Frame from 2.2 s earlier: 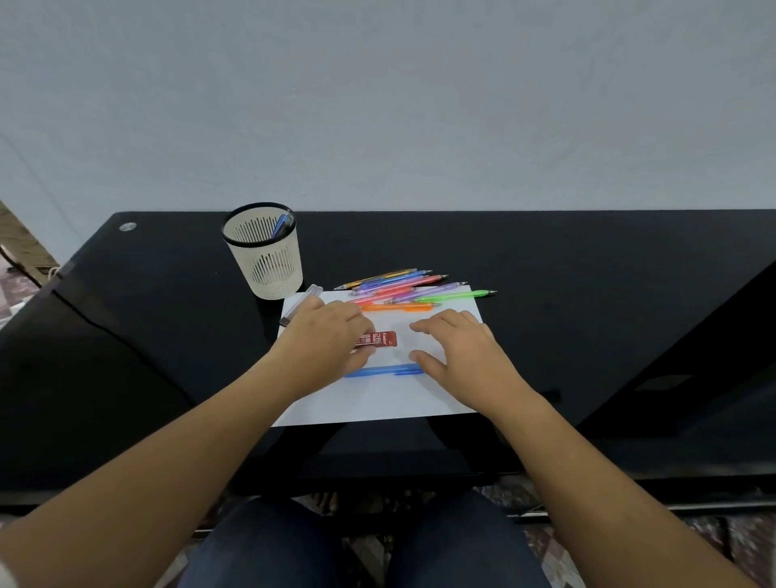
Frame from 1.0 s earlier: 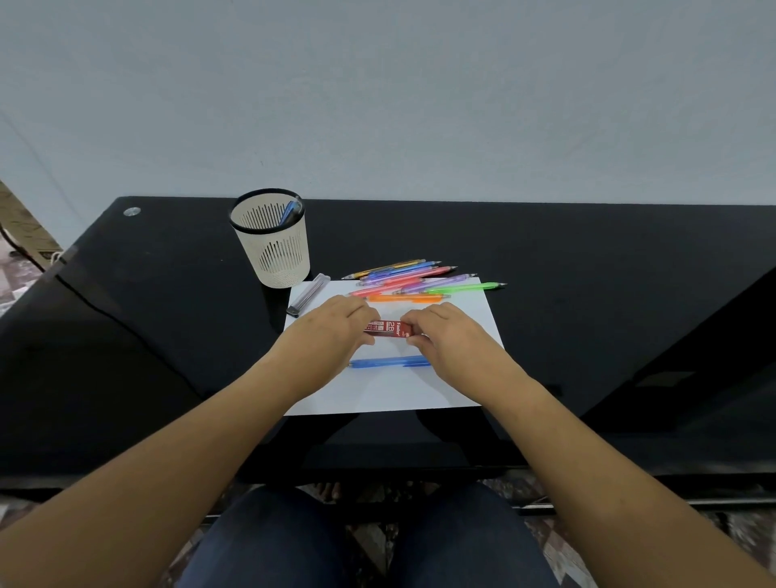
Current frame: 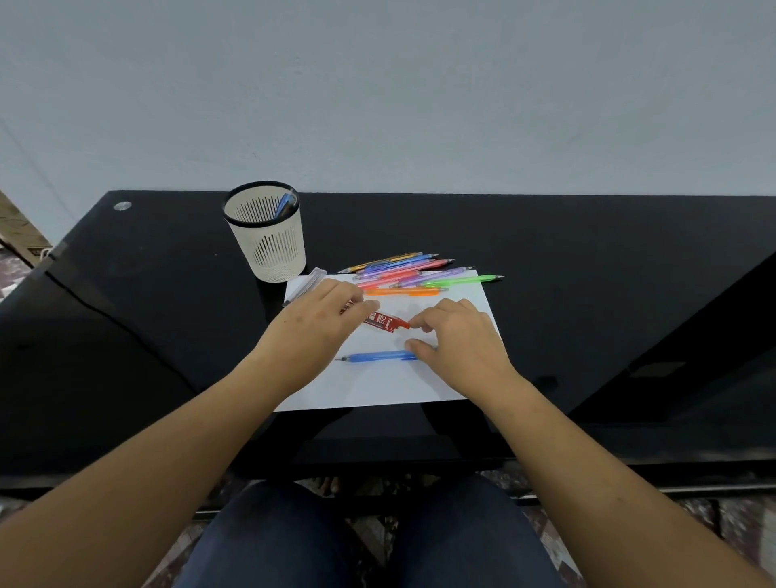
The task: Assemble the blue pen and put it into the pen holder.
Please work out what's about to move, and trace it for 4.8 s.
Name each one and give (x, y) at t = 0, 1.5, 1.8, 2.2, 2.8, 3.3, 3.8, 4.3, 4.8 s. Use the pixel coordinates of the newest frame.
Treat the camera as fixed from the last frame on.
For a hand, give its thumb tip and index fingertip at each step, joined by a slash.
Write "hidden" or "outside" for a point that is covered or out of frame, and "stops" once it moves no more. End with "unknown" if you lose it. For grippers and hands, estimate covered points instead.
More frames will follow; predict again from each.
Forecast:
red pencil lead case: (372, 318) (376, 318) (377, 319) (376, 318) (373, 319) (367, 318) (344, 311) (340, 305) (375, 332)
thin pencil lead: hidden hidden hidden hidden hidden (396, 331) (400, 319) (405, 310) (407, 301)
left hand: (330, 355)/(366, 308) (335, 344)/(378, 283) (333, 342)/(374, 295) (335, 345)/(367, 298) (343, 347)/(363, 309) (346, 333)/(358, 295) (328, 331)/(333, 294) (328, 324)/(326, 296) (360, 333)/(379, 306)
right hand: (402, 335)/(407, 313) (399, 335)/(404, 310) (395, 338)/(401, 311) (396, 336)/(404, 313) (391, 335)/(403, 328) (400, 333)/(405, 329) (430, 318)/(426, 306) (431, 316)/(430, 303) (420, 303)/(422, 292)

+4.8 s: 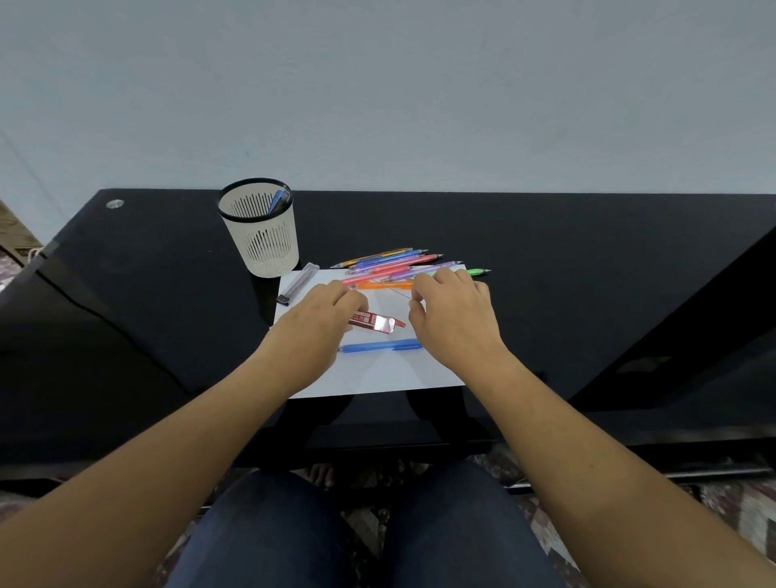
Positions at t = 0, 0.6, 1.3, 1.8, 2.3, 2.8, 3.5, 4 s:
red pencil lead case: (367, 320) (385, 315) (334, 328) (338, 328) stops
blue mechanical pen: (378, 346) (378, 346) (378, 346) (378, 346) (378, 346) (392, 331) (361, 316) (349, 314)
thin pencil lead: (398, 292) (396, 296) (395, 300) (395, 317) (412, 324) (434, 315) (413, 308) (410, 306)
left hand: (353, 324)/(371, 298) (381, 323)/(385, 298) (315, 327)/(324, 298) (371, 311)/(371, 304) (403, 319)/(399, 309) (374, 323)/(375, 321) (339, 307)/(352, 299) (339, 302)/(344, 295)
right hand: (410, 294)/(413, 284) (402, 305)/(402, 300) (420, 297)/(420, 293) (422, 312)/(416, 307) (428, 316)/(421, 311) (454, 308)/(450, 305) (433, 301)/(430, 297) (429, 301)/(427, 297)

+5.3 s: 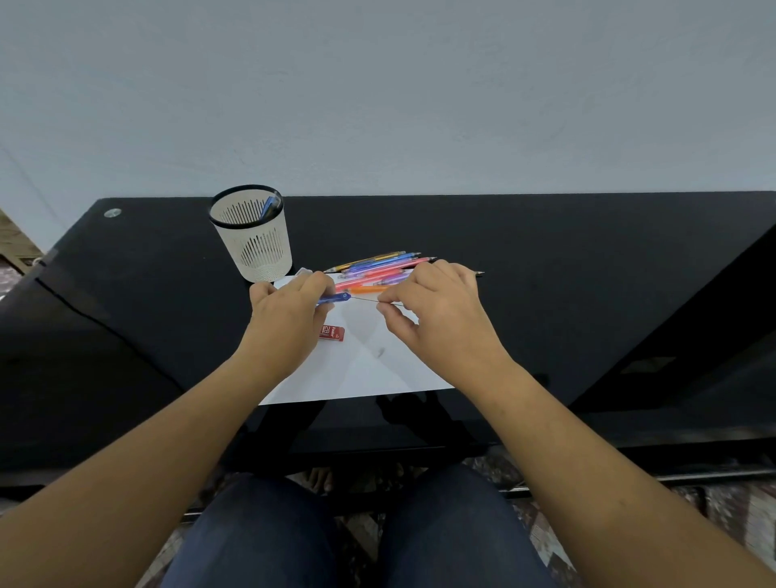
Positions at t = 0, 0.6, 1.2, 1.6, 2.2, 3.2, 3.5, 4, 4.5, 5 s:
blue mechanical pen: (325, 299) (329, 302) (337, 305) (341, 302) (328, 300) (314, 310) (320, 314) (335, 321) (343, 330) (338, 330)
thin pencil lead: (367, 299) (372, 303) (378, 308) (396, 300) hidden hidden (374, 299) (393, 309) (402, 324) (395, 325)
left hand: (329, 300)/(331, 287) (333, 303)/(337, 292) (328, 307)/(339, 293) (326, 306)/(339, 287) (320, 300)/(324, 282) (310, 310)/(317, 291) (315, 312)/(324, 290) (324, 318)/(338, 294) (327, 324)/(346, 303) (325, 325)/(343, 307)
right hand: (384, 304)/(386, 297) (385, 309)/(389, 300) (393, 313)/(395, 310) (395, 316)/(414, 262) (405, 325)/(411, 294) (390, 338)/(384, 334) (393, 337)/(388, 335) (423, 327)/(408, 301) (420, 320)/(411, 309) (407, 319)/(399, 309)

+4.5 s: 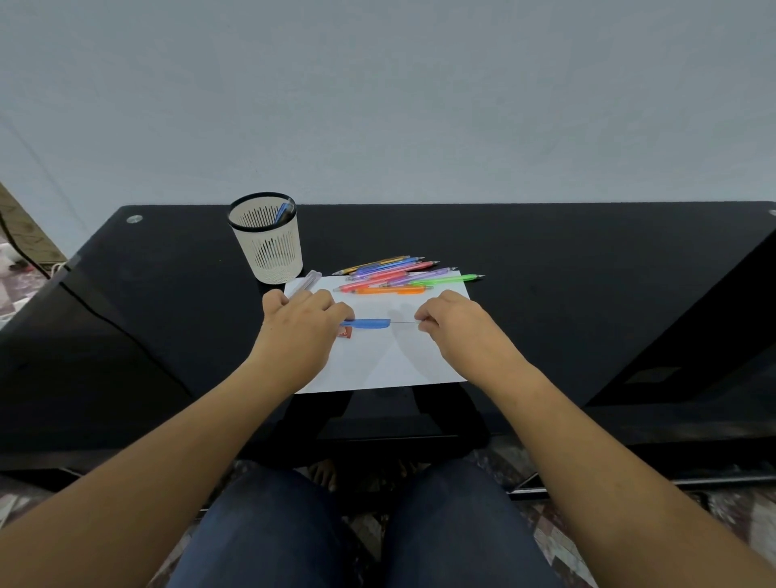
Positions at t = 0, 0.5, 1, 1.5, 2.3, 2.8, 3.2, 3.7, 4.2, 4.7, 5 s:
thin pencil lead: (406, 321) (400, 322) (383, 315) (389, 324) (392, 327) (391, 326) (388, 323) (391, 325) (394, 323) (384, 317) (386, 321)
left hand: (337, 320)/(354, 301) (334, 322)/(351, 305) (321, 317)/(337, 302) (328, 319)/(342, 310) (336, 324)/(350, 310) (337, 324)/(351, 310) (335, 324)/(344, 313) (332, 324)/(350, 310) (333, 324)/(350, 308) (331, 323)/(339, 314) (334, 325)/(343, 314)
right hand: (423, 317)/(415, 307) (412, 316)/(403, 307) (406, 315)/(393, 295) (409, 311)/(402, 303) (405, 319)/(397, 312) (397, 317)/(393, 312) (399, 313)/(394, 310) (400, 315)/(395, 311) (395, 320)/(391, 297) (401, 311)/(398, 302) (391, 315)/(387, 305)

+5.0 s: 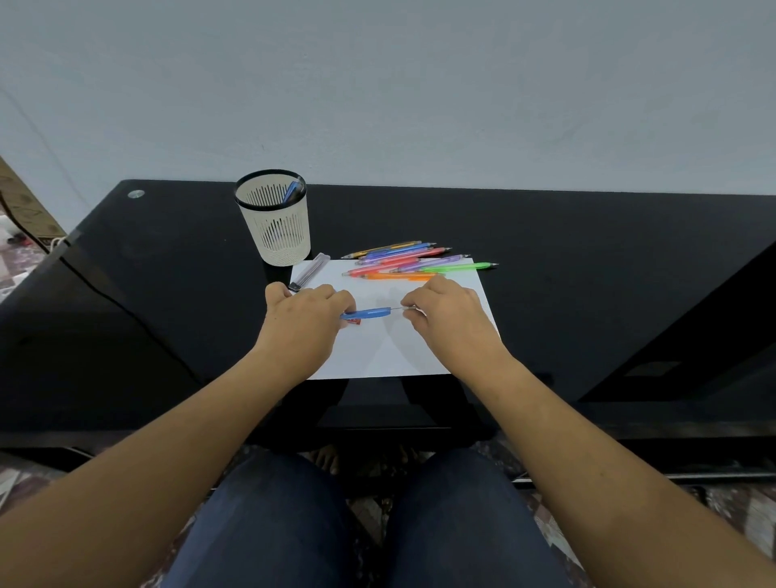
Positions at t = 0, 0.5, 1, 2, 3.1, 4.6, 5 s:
blue mechanical pen: (352, 315) (357, 318) (361, 318) (370, 314) (427, 280) (426, 271) (423, 273)
left hand: (344, 311)/(353, 300) (348, 314)/(361, 301) (345, 310)/(363, 300) (358, 308)/(369, 295) (354, 316)/(353, 295) (345, 322)/(349, 307) (345, 322)/(349, 309)
right hand: (404, 302)/(399, 292) (401, 311)/(397, 294) (403, 312)/(400, 302) (403, 316)/(401, 290) (429, 231)/(439, 216) (432, 211)/(430, 210) (433, 210)/(431, 210)

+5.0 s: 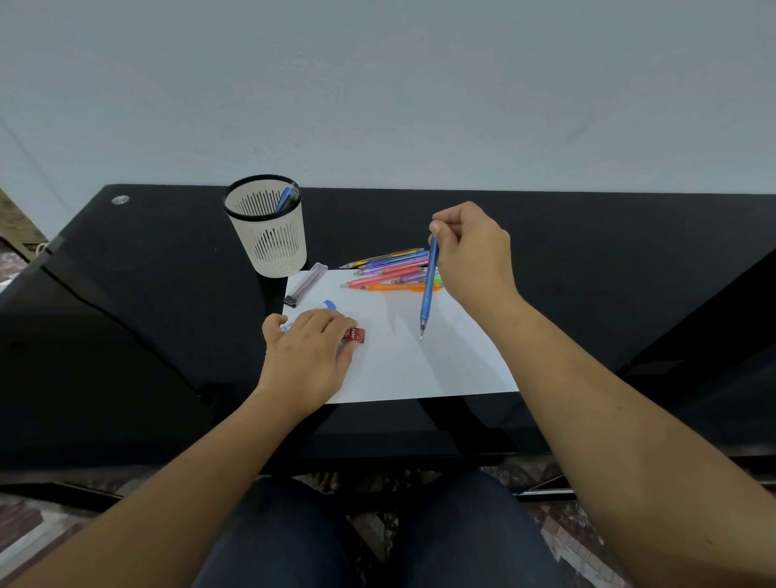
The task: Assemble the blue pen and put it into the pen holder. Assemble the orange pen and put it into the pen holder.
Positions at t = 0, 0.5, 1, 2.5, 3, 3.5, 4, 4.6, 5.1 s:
blue mechanical pen: (428, 286) (428, 277) (418, 246) (285, 192) stops
orange mechanical pen: (399, 287) (399, 287) (399, 287) (399, 287) (403, 286) (402, 291) (407, 306) (404, 318) (403, 323)
left hand: (345, 339)/(349, 324) (344, 341)/(348, 326) (316, 323)/(313, 297) (310, 290)/(310, 263) (380, 288)/(373, 262) (368, 289)/(364, 273) (367, 305)/(371, 310) (355, 314)/(364, 319) (354, 323)/(365, 317)
right hand: (439, 220)/(436, 219) (442, 225)/(446, 200) (456, 232)/(461, 224) (387, 245)/(388, 234) (423, 285)/(422, 269) (424, 282)/(418, 281) (438, 300)/(431, 293) (443, 325)/(430, 309) (444, 328)/(429, 318)

